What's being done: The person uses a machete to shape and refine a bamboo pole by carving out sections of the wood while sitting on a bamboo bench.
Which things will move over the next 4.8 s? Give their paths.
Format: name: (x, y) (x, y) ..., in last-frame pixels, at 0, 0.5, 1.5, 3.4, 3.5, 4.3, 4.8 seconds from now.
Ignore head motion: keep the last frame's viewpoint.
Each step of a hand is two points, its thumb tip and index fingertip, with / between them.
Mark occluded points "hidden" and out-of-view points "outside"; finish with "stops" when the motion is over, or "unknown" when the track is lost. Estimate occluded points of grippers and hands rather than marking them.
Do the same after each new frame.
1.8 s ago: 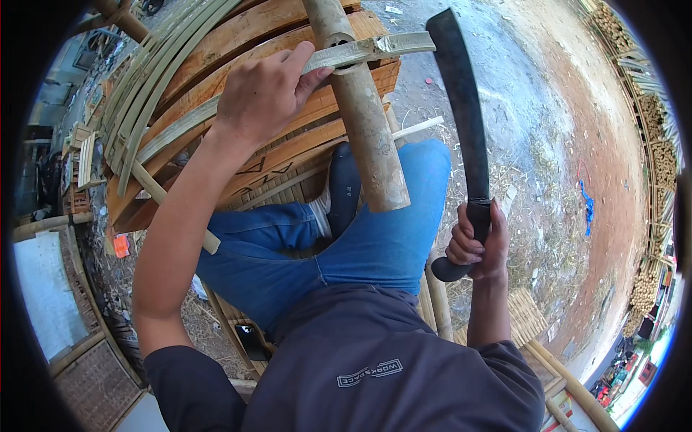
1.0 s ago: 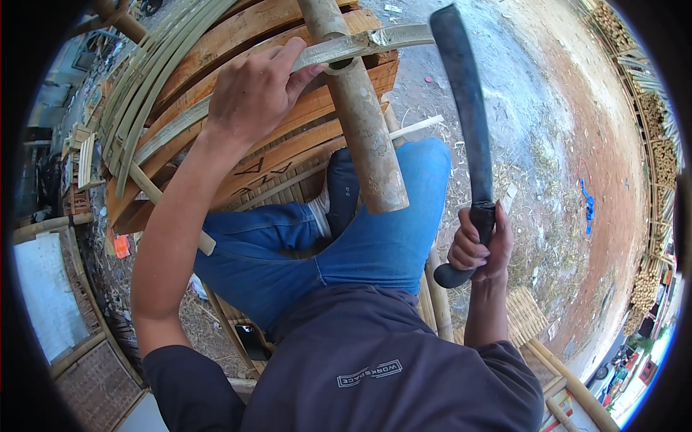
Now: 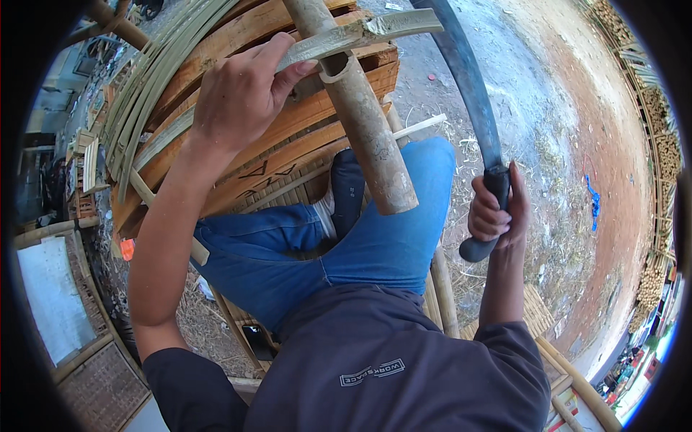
machete with black handle: (480, 112) (535, 97) (477, 78) (465, 64) (466, 61) (467, 43) (467, 66)
long split bamboo strip with node: (305, 50) (303, 58) (301, 55) (300, 59) (302, 59) (304, 62) (305, 65)
left hand: (314, 65)/(289, 47) (317, 70)/(289, 56) (316, 68)/(286, 55) (312, 73)/(286, 55) (313, 73)/(287, 56) (316, 76)/(284, 64) (297, 60)/(277, 70)
right hand: (514, 161)/(495, 202) (527, 141)/(524, 148) (559, 90)/(538, 109) (537, 77)/(516, 103) (536, 73)/(516, 99) (532, 71)/(513, 89) (539, 71)/(520, 97)

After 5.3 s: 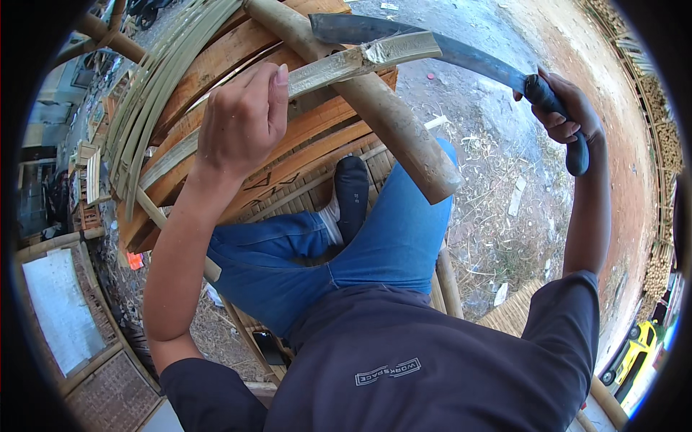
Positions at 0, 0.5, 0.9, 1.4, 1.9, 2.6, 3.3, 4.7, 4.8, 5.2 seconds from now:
machete with black handle: (467, 57) (467, 58) (472, 56) (462, 58) (462, 62) (513, 44) (475, 59) (491, 79) (493, 71) (509, 83)
long split bamboo strip with node: (303, 79) (306, 79) (304, 82) (296, 80) (300, 77) (301, 74) (305, 72) (298, 65) (299, 67) (266, 70)
left hand: (285, 70)/(277, 83) (280, 70)/(264, 56) (278, 71)/(263, 55) (275, 66)/(262, 51) (277, 66)/(269, 51) (279, 62)/(272, 51) (277, 64)/(269, 53) (274, 60)/(258, 45) (277, 60)/(262, 46) (302, 82)/(288, 60)
right hand: (538, 67)/(517, 97) (540, 72)/(519, 101) (537, 71)/(517, 96) (534, 71)/(512, 97) (521, 96)/(508, 91) (529, 102)/(537, 121) (547, 108)/(553, 109) (553, 119)/(559, 124) (552, 121)/(558, 123) (503, 127)/(507, 127)

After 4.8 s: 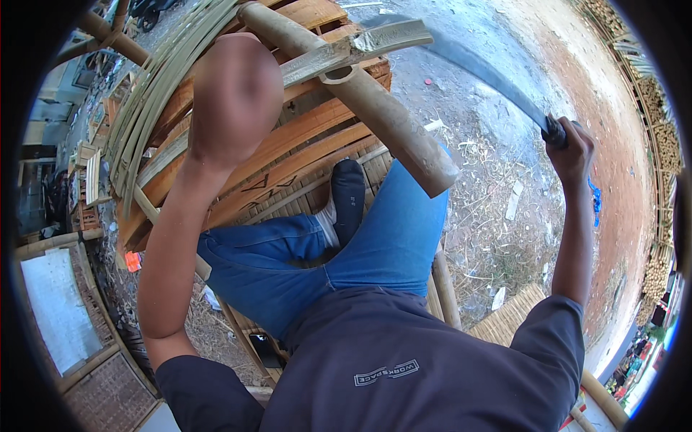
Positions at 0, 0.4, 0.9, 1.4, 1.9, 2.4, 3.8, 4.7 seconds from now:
machete with black handle: (487, 73) (503, 86) (461, 115) (455, 98) (528, 107) (297, 101) (242, 297) hidden
long split bamboo strip with node: (296, 70) (261, 73) (198, 48) (229, 96) (265, 95) (252, 96) stops
left hand: (275, 62)/(261, 48) (299, 83)/(285, 62) (260, 72)/(250, 53) (278, 94)/(269, 75) (288, 90)/(264, 44) (354, 348)/(302, 288) (255, 308)/(253, 318) (162, 247)/(151, 234)
right hand: (546, 122)/(552, 124) (497, 129)/(501, 129) (429, 139)/(430, 152) (424, 137)/(426, 151) (473, 162)/(474, 171) (350, 328)/(359, 313) (250, 336)/(245, 316) (451, 96)/(437, 104)

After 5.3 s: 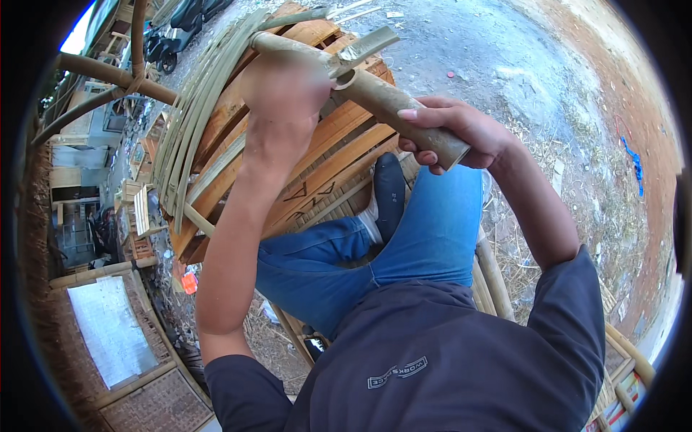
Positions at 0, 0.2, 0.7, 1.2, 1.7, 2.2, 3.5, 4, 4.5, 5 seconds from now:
round bamboo pole with carved hole: (365, 91) (381, 81) (384, 83) (377, 76) (378, 77) (380, 77) (386, 79) (364, 94) (408, 85) (413, 98)
long split bamboo strip with node: (236, 149) (234, 150) (242, 149) (253, 137) (253, 135) (253, 135) (257, 137) (253, 113) (272, 122) (277, 126)
left hand: (332, 83)/(308, 80) (329, 83)/(306, 84) (345, 89)/(322, 89) (347, 78)/(328, 71) (345, 78)/(327, 69) (345, 78)/(325, 72) (346, 83)/(330, 71) (358, 45)/(336, 37) (376, 71)/(354, 60) (390, 79)/(359, 71)
right hand: (404, 113)/(392, 121) (431, 103)/(416, 114) (416, 121)/(411, 113) (393, 97)/(421, 96) (392, 99)/(420, 95) (391, 100)/(420, 96) (400, 98)/(430, 86) (384, 121)/(415, 111) (446, 125)/(464, 123) (430, 170)/(425, 140)

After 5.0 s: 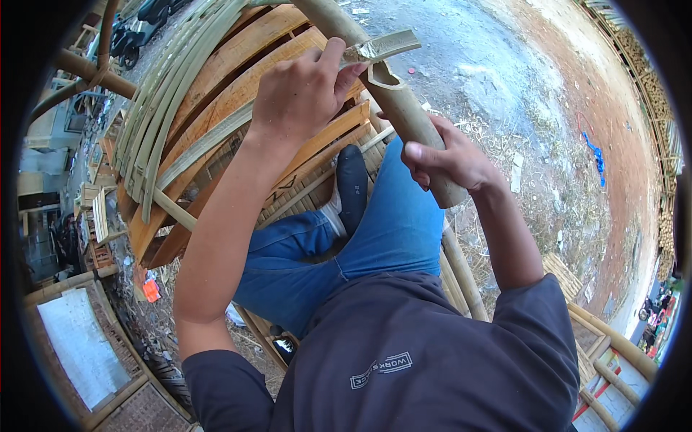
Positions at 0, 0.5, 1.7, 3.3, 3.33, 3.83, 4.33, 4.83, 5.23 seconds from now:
round bamboo pole with carved hole: (387, 86) (396, 102) (413, 131) (418, 143) (416, 144) (416, 147) (422, 152) (428, 152) (420, 157)
long split bamboo strip with node: (242, 114) (243, 124) (249, 128) (246, 138) (247, 139) (242, 141) (252, 133) (260, 124) (264, 125)
left hand: (365, 67)/(333, 58) (362, 84)/(335, 64) (374, 111)/(350, 89) (374, 126)/(348, 101) (373, 127)/(348, 102) (372, 138)/(343, 109) (377, 139)/(351, 110) (388, 141)/(360, 110) (394, 141)/(362, 110)
right hand: (402, 157)/(395, 129) (406, 174)/(409, 127) (421, 206)/(429, 163) (448, 225)/(438, 170) (450, 231)/(433, 177) (444, 227)/(445, 166) (442, 231)/(454, 171) (434, 215)/(452, 164) (416, 231)/(421, 194)

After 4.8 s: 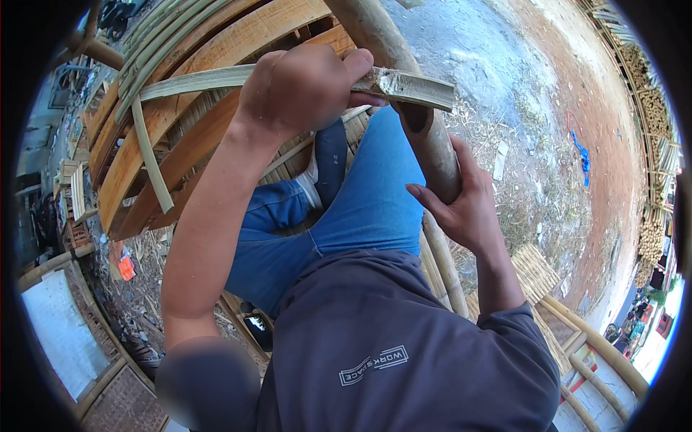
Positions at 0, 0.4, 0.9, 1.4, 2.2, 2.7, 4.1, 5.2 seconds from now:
round bamboo pole with carved hole: (417, 119) (410, 121) (415, 118) (420, 114) (413, 75) (427, 74) (415, 73) (515, 96)
left hand: (375, 102)/(347, 67) (382, 101)/(350, 67) (382, 103)/(347, 72) (389, 113)/(338, 72) (376, 117)/(331, 79) (382, 111)/(333, 73) (374, 113)/(318, 74) (378, 111)/(327, 81)
right hand: (420, 186)/(442, 134) (401, 200)/(407, 161) (402, 173)/(400, 141) (414, 169)/(389, 123) (397, 163)/(387, 124) (378, 153)/(381, 122) (360, 178)/(371, 149) (455, 139)/(468, 129)

